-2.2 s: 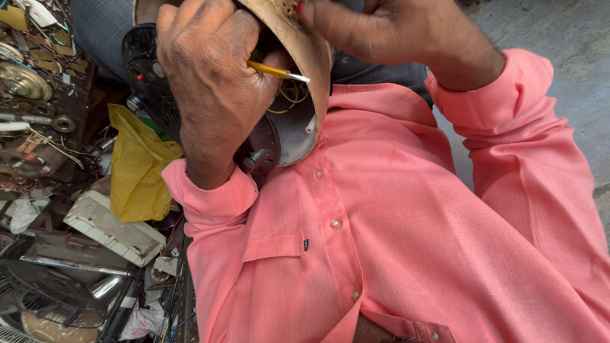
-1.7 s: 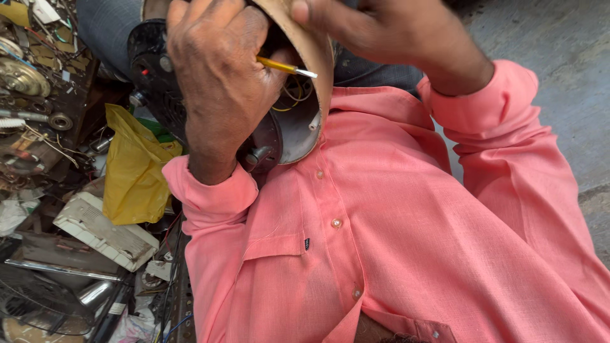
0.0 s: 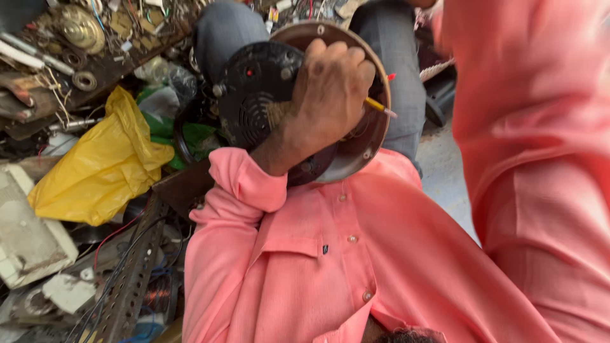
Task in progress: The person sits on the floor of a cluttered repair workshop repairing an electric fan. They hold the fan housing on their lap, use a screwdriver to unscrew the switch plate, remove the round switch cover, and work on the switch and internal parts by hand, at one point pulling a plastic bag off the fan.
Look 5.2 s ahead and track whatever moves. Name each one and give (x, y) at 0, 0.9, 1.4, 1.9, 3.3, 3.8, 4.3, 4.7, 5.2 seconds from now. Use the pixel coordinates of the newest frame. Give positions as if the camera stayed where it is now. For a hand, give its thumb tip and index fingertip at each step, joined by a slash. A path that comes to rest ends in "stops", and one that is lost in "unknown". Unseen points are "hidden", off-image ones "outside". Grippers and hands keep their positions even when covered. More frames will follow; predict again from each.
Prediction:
beige fan housing: (348, 100) (327, 99) (352, 106) (359, 103) (357, 103) (352, 89) (362, 106) (360, 84) (347, 78)
yellow screwdriver: (380, 107) (369, 111) (362, 113) (350, 117) (353, 116) (379, 92) (371, 107) (352, 114) (347, 122)
round black switch plate: hidden hidden hidden hidden (378, 84) (388, 69) (390, 81) (381, 84) (380, 86)
left hand: (369, 81)/(363, 84) (347, 96)/(342, 90) (373, 105)/(350, 93) (358, 106)/(342, 97) (360, 105)/(349, 91) (368, 88)/(362, 70) (368, 96)/(365, 86) (367, 96)/(356, 82) (360, 111)/(353, 81)
right hand: (400, 19)/outside (473, 133)/(532, 115) unknown

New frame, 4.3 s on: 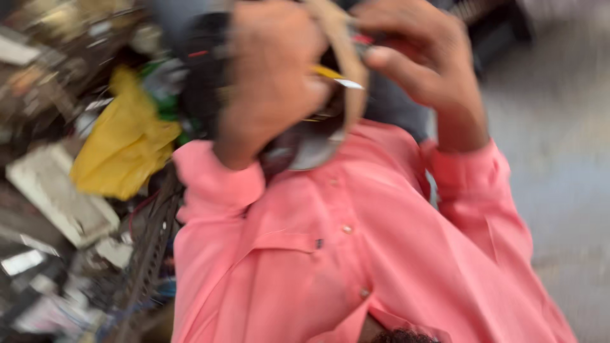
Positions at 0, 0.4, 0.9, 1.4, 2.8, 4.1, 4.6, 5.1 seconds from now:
beige fan housing: (324, 76) (315, 48) (300, 42) (303, 39) (306, 46) (328, 78) (334, 77) (330, 70)
yellow screwdriver: (335, 77) (304, 90) (299, 101) (303, 98) (302, 99) (330, 85) (339, 83) (331, 85)
round black switch plate: (356, 40) (342, 46) (340, 50) (341, 49) (338, 54) (356, 46) stops
left hand: (332, 62)/(325, 49) (328, 63)/(308, 47) (323, 83)/(308, 45) (326, 80)/(310, 44) (321, 77)/(310, 48) (343, 65)/(328, 44) (333, 65)/(320, 49) (338, 64)/(322, 43)
right hand: (371, 55)/(365, 27) (360, 82)/(355, 38) (353, 95)/(344, 21) (358, 76)/(348, 21) (359, 82)/(340, 30) (371, 75)/(363, 25) (383, 66)/(367, 22) (377, 76)/(361, 20)

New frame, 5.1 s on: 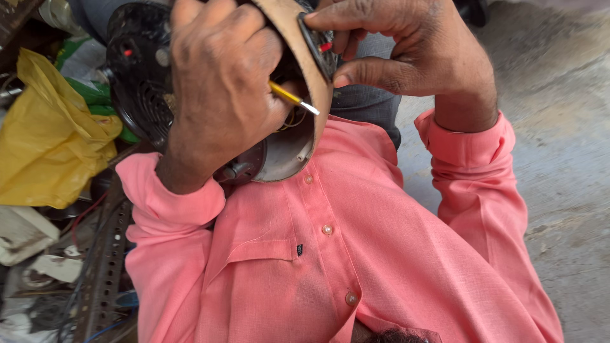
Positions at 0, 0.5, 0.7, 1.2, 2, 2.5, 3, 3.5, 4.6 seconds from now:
beige fan housing: (291, 81) (284, 68) (283, 70) (282, 66) (278, 54) (267, 51) (265, 42) stops
yellow screwdriver: (293, 98) (271, 106) (271, 106) (273, 105) (266, 109) (267, 111) (267, 111) (267, 110) (260, 111)
round black switch plate: (318, 48) (306, 55) (307, 53) (349, 47) (335, 41) (313, 49) (318, 40) (316, 39) (310, 46)
left hand: (299, 74)/(279, 50) (290, 84)/(260, 64) (296, 87)/(261, 61) (289, 78)/(263, 60) (285, 84)/(270, 48) (285, 81)/(264, 49) (285, 83)/(266, 38) (282, 81)/(267, 40) (280, 81)/(264, 48)
right hand: (343, 85)/(323, 23) (330, 99)/(304, 24) (327, 101)/(306, 27) (372, 70)/(358, 47) (348, 86)/(337, 48) (332, 99)/(315, 25) (334, 90)/(317, 21) (337, 92)/(311, 21) (332, 96)/(308, 23)

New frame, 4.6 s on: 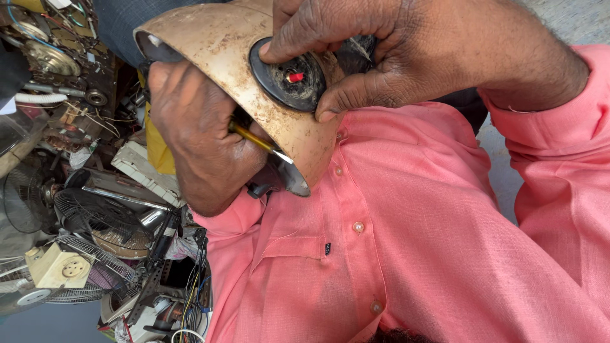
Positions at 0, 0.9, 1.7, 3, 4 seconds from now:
beige fan housing: (248, 71) (278, 92) (268, 84) (262, 84) (256, 79)
yellow screwdriver: (261, 144) (287, 140) (278, 140) (278, 145) (271, 150)
round black switch plate: (288, 74) hidden (293, 73) hidden (406, 50)
left hand: (280, 103)/(252, 78) (293, 99)/(259, 89) (292, 98)/(256, 85) (284, 107)/(256, 80) (291, 105)/(258, 81)

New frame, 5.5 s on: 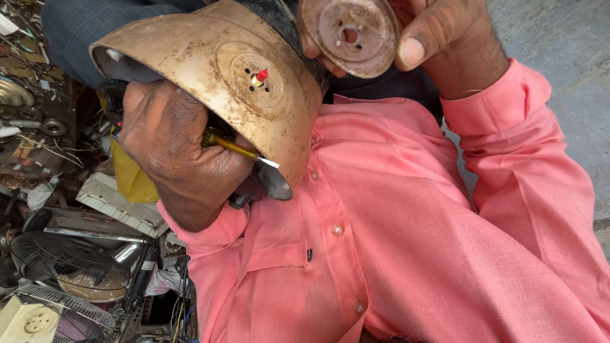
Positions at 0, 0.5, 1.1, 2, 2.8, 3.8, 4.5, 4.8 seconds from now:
beige fan housing: (224, 76) (222, 82) (220, 84) (212, 79) (220, 81) (216, 81) stops
round black switch plate: (349, 34) (332, 48) (283, 56) (262, 78) (298, 47) (315, 83) (314, 74) (308, 83)
left hand: (251, 107)/(222, 80) (259, 110)/(223, 85) (256, 108)/(226, 78) (267, 107)/(223, 73) (254, 105)/(221, 74) (259, 102)/(219, 67) (259, 103)/(219, 61) (255, 106)/(218, 66)
right hand: (410, 64)/(342, 12) (383, 89)/(332, 33) (314, 106)/(279, 47) (296, 113)/(242, 31) (315, 100)/(282, 34) (274, 76)/(279, 67) stops

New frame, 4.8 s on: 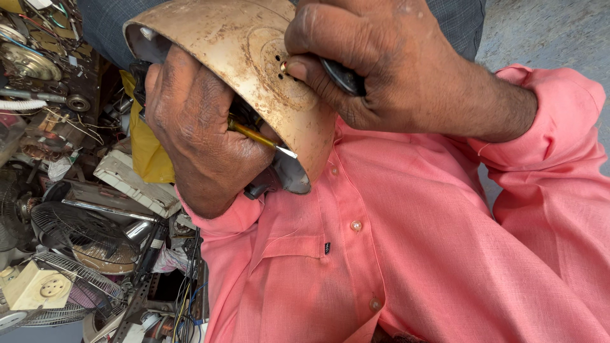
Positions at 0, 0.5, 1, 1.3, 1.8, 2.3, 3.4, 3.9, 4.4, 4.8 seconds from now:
yellow screwdriver: (262, 140) (262, 139) (263, 140) (263, 141) (265, 147) (267, 148) (253, 157) (257, 160) (257, 155) (260, 156)
round black switch plate: (342, 76) (347, 69) (346, 61) (348, 59) (373, 40) (367, 53) (365, 70) (357, 66) (366, 40) (362, 37)
left hand: (285, 97)/(253, 53) (291, 91)/(245, 44) (292, 106)/(248, 47) (286, 100)/(255, 59) (289, 99)/(248, 65) (286, 95)/(249, 66) (286, 110)/(245, 65) (285, 117)/(244, 69) (282, 111)/(247, 66) (278, 105)/(247, 65)
right hand: (303, 67)/(312, 56) (306, 66)/(311, 57) (312, 64)/(314, 57) (298, 61)/(307, 55) (320, 90)/(302, 20) (312, 63)/(317, 58) (309, 89)/(308, 61) (302, 85)/(307, 61) (312, 74)/(300, 47) (328, 100)/(309, 42)

